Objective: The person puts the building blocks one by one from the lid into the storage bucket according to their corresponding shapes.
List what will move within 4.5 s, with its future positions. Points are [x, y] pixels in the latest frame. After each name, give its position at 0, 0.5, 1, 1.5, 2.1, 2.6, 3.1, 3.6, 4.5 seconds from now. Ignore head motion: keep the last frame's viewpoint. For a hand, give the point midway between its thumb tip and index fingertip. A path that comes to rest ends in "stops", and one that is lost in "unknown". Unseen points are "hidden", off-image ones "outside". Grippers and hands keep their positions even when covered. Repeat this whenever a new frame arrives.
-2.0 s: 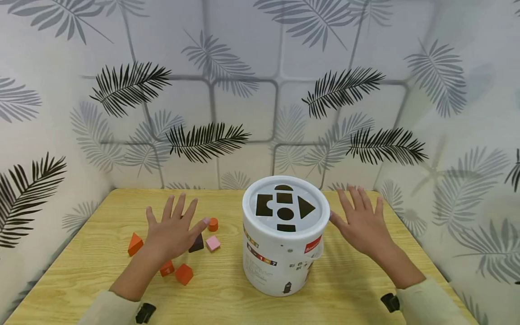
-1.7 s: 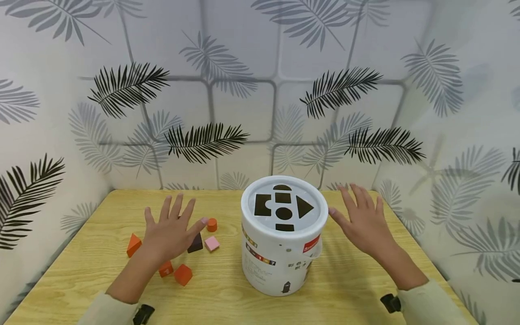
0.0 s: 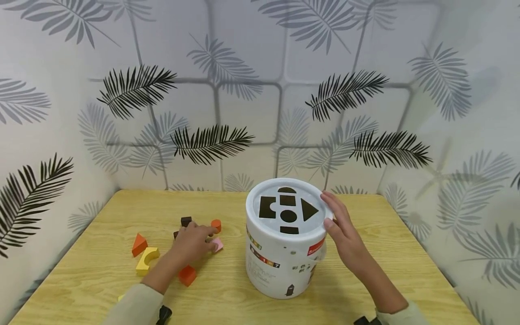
pink cube block: [217, 245] [218, 244] [218, 244] [218, 235] [222, 206] [244, 183] [271, 179] [285, 185] hidden
left hand: [224, 234] [225, 235] [225, 234] [225, 228] [228, 202] [248, 183] [274, 178] [287, 182] [282, 182]

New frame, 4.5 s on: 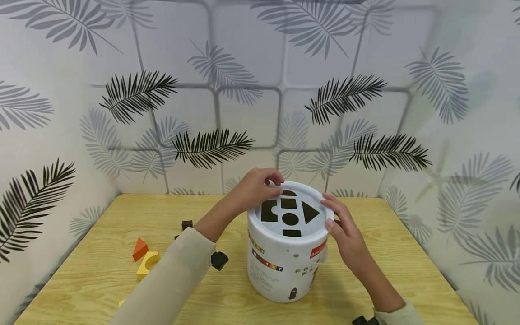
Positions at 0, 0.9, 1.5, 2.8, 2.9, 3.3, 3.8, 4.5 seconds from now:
orange cylinder block: [217, 229] [217, 229] [217, 229] [215, 228] [215, 223] [219, 213] [235, 198] [278, 203]
left hand: [282, 186] [232, 200] [224, 211] [222, 218] [222, 215] [226, 205] [240, 192] [279, 198]

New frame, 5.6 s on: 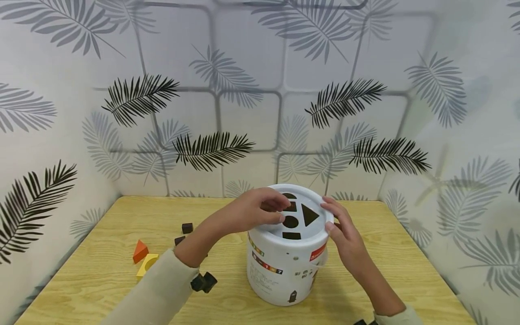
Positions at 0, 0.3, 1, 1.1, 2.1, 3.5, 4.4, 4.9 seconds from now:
dark brown triangular block: [200, 251] [200, 251] [200, 251] [200, 251] [202, 250] [207, 238] [232, 207] [265, 198]
left hand: [285, 208] [264, 199] [220, 219] [216, 225] [210, 242] [214, 231] [235, 201] [265, 195]

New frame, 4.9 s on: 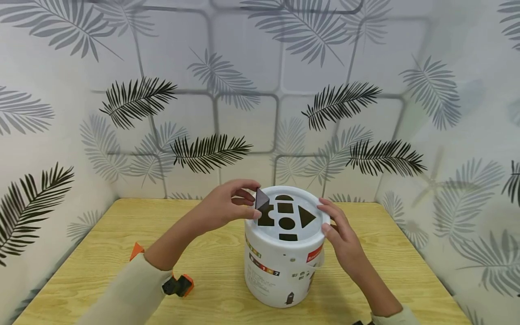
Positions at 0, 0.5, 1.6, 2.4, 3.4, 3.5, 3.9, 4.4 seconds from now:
dark brown triangular block: [262, 200] [290, 203] [305, 212] hidden hidden hidden hidden hidden
left hand: [262, 197] [288, 200] [303, 207] [270, 197] [187, 227] [186, 230] [185, 236] [186, 238]

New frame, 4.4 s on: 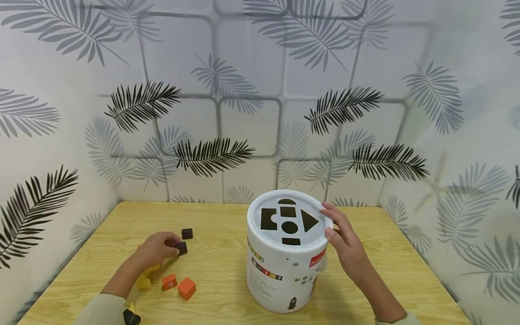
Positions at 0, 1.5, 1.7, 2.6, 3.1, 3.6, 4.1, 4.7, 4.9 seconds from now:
small dark brown block: [181, 248] [240, 210] [258, 216] [291, 233] hidden hidden hidden hidden hidden
left hand: [188, 241] [242, 206] [258, 211] [288, 227] [263, 215] [210, 211] [197, 221] [194, 226] [195, 228]

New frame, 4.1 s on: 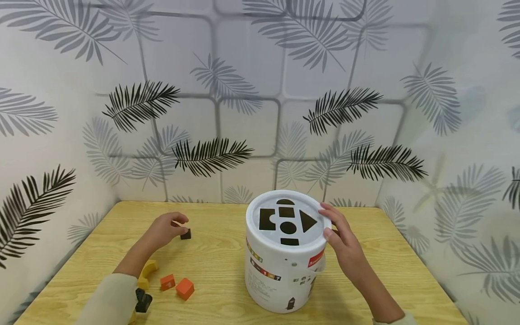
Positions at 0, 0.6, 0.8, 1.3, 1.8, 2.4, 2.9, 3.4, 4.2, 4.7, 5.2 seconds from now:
small dark brown block: [185, 234] [186, 234] [187, 235] [188, 230] [197, 225] [217, 210] [241, 205] [269, 220] [289, 235] hidden hidden
left hand: [196, 221] [192, 227] [193, 228] [194, 224] [203, 218] [220, 205] [242, 201] [267, 214] [286, 228] [266, 218] [201, 222]

